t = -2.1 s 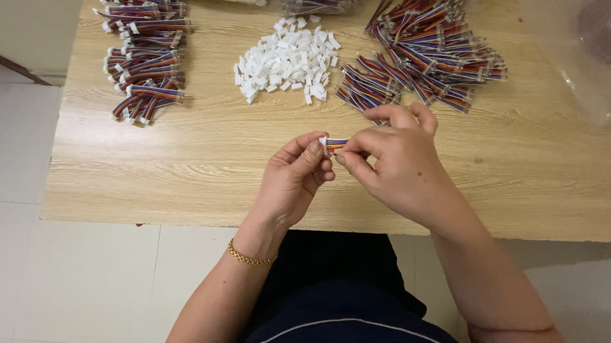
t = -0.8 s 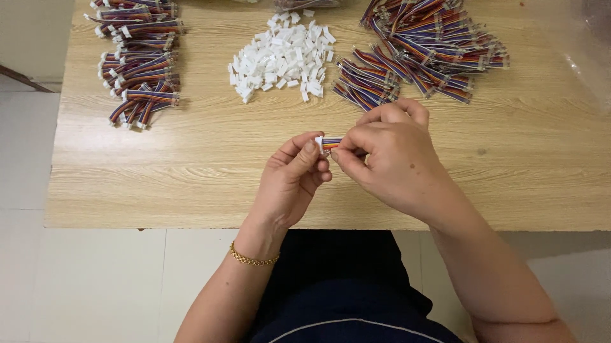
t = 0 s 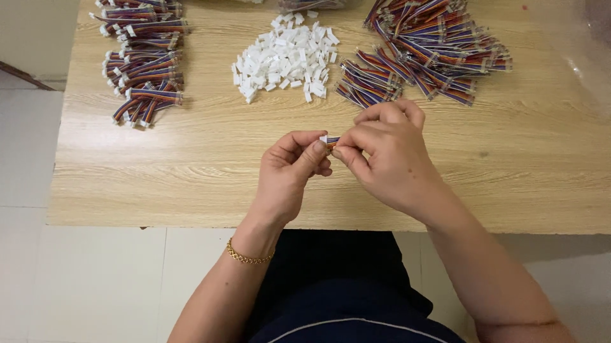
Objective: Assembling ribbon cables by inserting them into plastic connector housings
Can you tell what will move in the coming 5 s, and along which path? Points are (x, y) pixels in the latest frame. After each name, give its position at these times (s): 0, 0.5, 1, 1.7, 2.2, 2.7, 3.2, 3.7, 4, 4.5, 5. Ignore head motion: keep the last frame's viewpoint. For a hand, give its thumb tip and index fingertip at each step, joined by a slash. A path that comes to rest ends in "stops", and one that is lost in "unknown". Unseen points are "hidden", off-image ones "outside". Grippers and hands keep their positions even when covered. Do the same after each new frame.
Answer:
multicolored ribbon cable with white connector: (334, 141) (331, 145) (329, 141) (139, 71) hidden hidden hidden hidden hidden hidden hidden
multicolored ribbon cable: hidden hidden hidden hidden (368, 107) (415, 79) (365, 131) (359, 129) (358, 129) (368, 132) (355, 158)
left hand: (322, 146)/(324, 137) (321, 150)/(322, 142) (322, 143)/(322, 138) (112, 66)/(108, 61) (272, 148)/(278, 130) (316, 143)/(318, 127) (351, 141)/(356, 155) (352, 140)/(357, 148) (351, 139)/(352, 148) (341, 144)/(346, 153) (346, 158)/(344, 162)
right hand: (334, 150)/(347, 159) (332, 150)/(343, 158) (332, 145)/(336, 151) (441, 110)/(439, 98) (377, 124)/(386, 112) (440, 84)/(438, 71) (382, 114)/(385, 86) (372, 121)/(370, 95) (372, 122)/(372, 95) (392, 125)/(387, 101) (358, 158)/(362, 157)

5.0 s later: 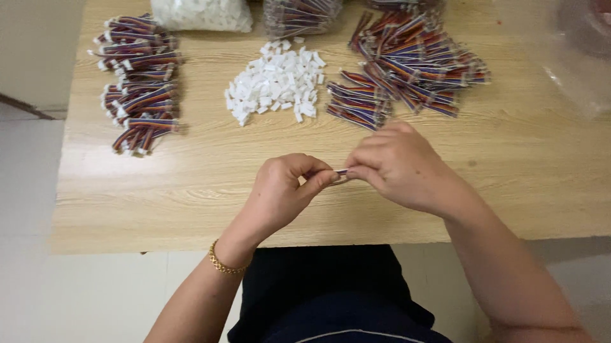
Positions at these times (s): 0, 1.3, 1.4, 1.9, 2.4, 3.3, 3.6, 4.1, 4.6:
multicolored ribbon cable: (343, 174) (354, 165) (349, 164) (342, 174) (338, 174) (346, 172) (344, 173) stops
white plastic connector housing: hidden hidden (302, 130) (304, 158) (310, 168) (311, 165) (310, 162) (321, 172) (319, 170)
left hand: (334, 175)/(332, 178) (297, 125)/(292, 122) (308, 137)/(300, 124) (296, 157)/(306, 150) (300, 163)/(310, 161) (310, 168)/(310, 157) (307, 165)/(311, 149) (314, 168)/(323, 161) (312, 170)/(321, 155)
right hand: (346, 174)/(350, 172) (347, 166)/(345, 167) (348, 166)/(345, 168) (335, 171)/(335, 176) (331, 174)/(332, 180) (341, 171)/(343, 179) (340, 174)/(341, 181) stops

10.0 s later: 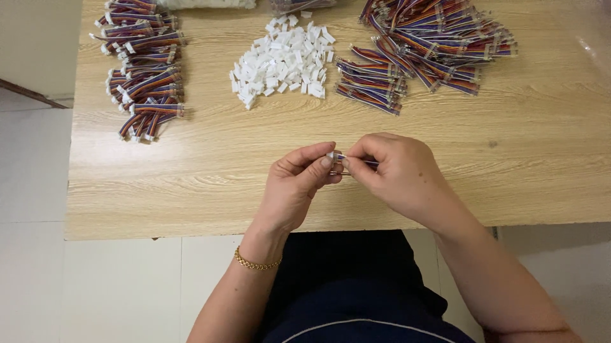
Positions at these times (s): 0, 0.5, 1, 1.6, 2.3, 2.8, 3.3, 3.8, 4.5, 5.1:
multicolored ribbon cable: (356, 161) (353, 162) (351, 160) (349, 156) (349, 158) (348, 160) (349, 157) (348, 156) (343, 146) (353, 137)
white plastic connector housing: (330, 156) (331, 157) (330, 156) (331, 152) (331, 152) (331, 153) (332, 151) (333, 151) (330, 142) (327, 129)
left hand: (330, 160)/(331, 145) (329, 160)/(331, 146) (325, 155)/(330, 146) (327, 152)/(331, 145) (328, 151)/(332, 144) (330, 154)/(333, 148) (330, 152)/(332, 147) (332, 152)/(335, 147) (327, 141)/(330, 137) (330, 143)/(334, 140)
right hand: (350, 161)/(352, 165) (351, 159)/(352, 164) (349, 155)/(352, 160) (347, 151)/(353, 158) (345, 157)/(350, 162) (345, 155)/(352, 163) (345, 153)/(350, 160) (347, 156)/(346, 161) (340, 143)/(343, 149) (356, 140)/(356, 142)

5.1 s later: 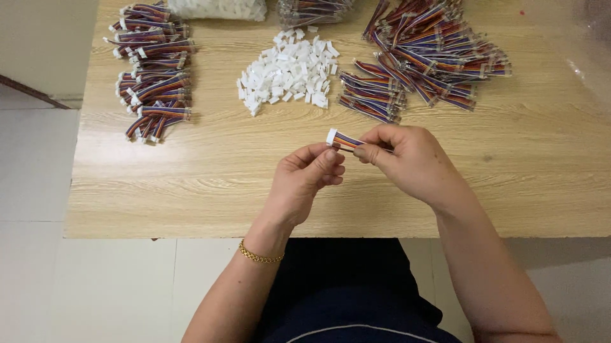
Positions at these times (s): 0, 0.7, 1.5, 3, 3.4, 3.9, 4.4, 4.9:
white plastic connector housing: (331, 137) (332, 137) (334, 144) (329, 153) stops
right hand: (358, 149)/(358, 151) (358, 150)/(357, 128) (346, 155)/(346, 159) (346, 160)/(354, 169) (347, 160)/(356, 170) stops

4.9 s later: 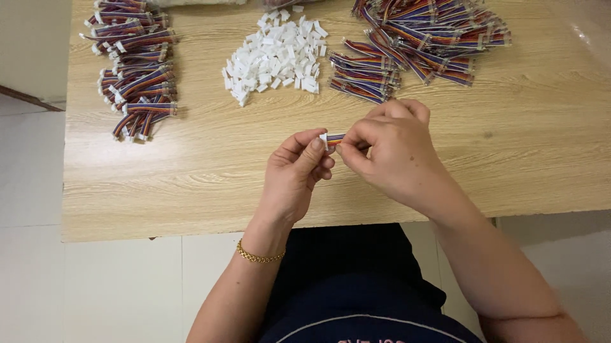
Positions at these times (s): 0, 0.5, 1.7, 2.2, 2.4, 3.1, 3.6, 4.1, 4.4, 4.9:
multicolored ribbon cable: (340, 140) (340, 141) (339, 141) (338, 141) (337, 141) (328, 138) (318, 148) (318, 151) (327, 174) (327, 174)
white plastic connector housing: (324, 141) (324, 142) (324, 142) (325, 142) (325, 141) (297, 142) (290, 149) (289, 149) hidden hidden
multicolored ribbon cable: hidden hidden hidden hidden hidden (358, 89) (358, 92) (381, 88) (352, 134) (358, 129)
left hand: (320, 142)/(324, 135) (320, 144)/(324, 135) (322, 144)/(323, 136) (323, 146)/(324, 137) (324, 146)/(323, 137) (296, 142)/(294, 135) (281, 149)/(280, 140) (294, 156)/(287, 138) (337, 146)/(327, 113) (344, 139)/(348, 136)
right hand: (341, 145)/(352, 154) (342, 148)/(350, 155) (338, 149)/(352, 158) (339, 146)/(350, 153) (338, 145)/(348, 154) (359, 128)/(356, 121) (383, 114)/(394, 97) (408, 100)/(404, 98) (392, 117)/(386, 112) (376, 99)/(362, 88)

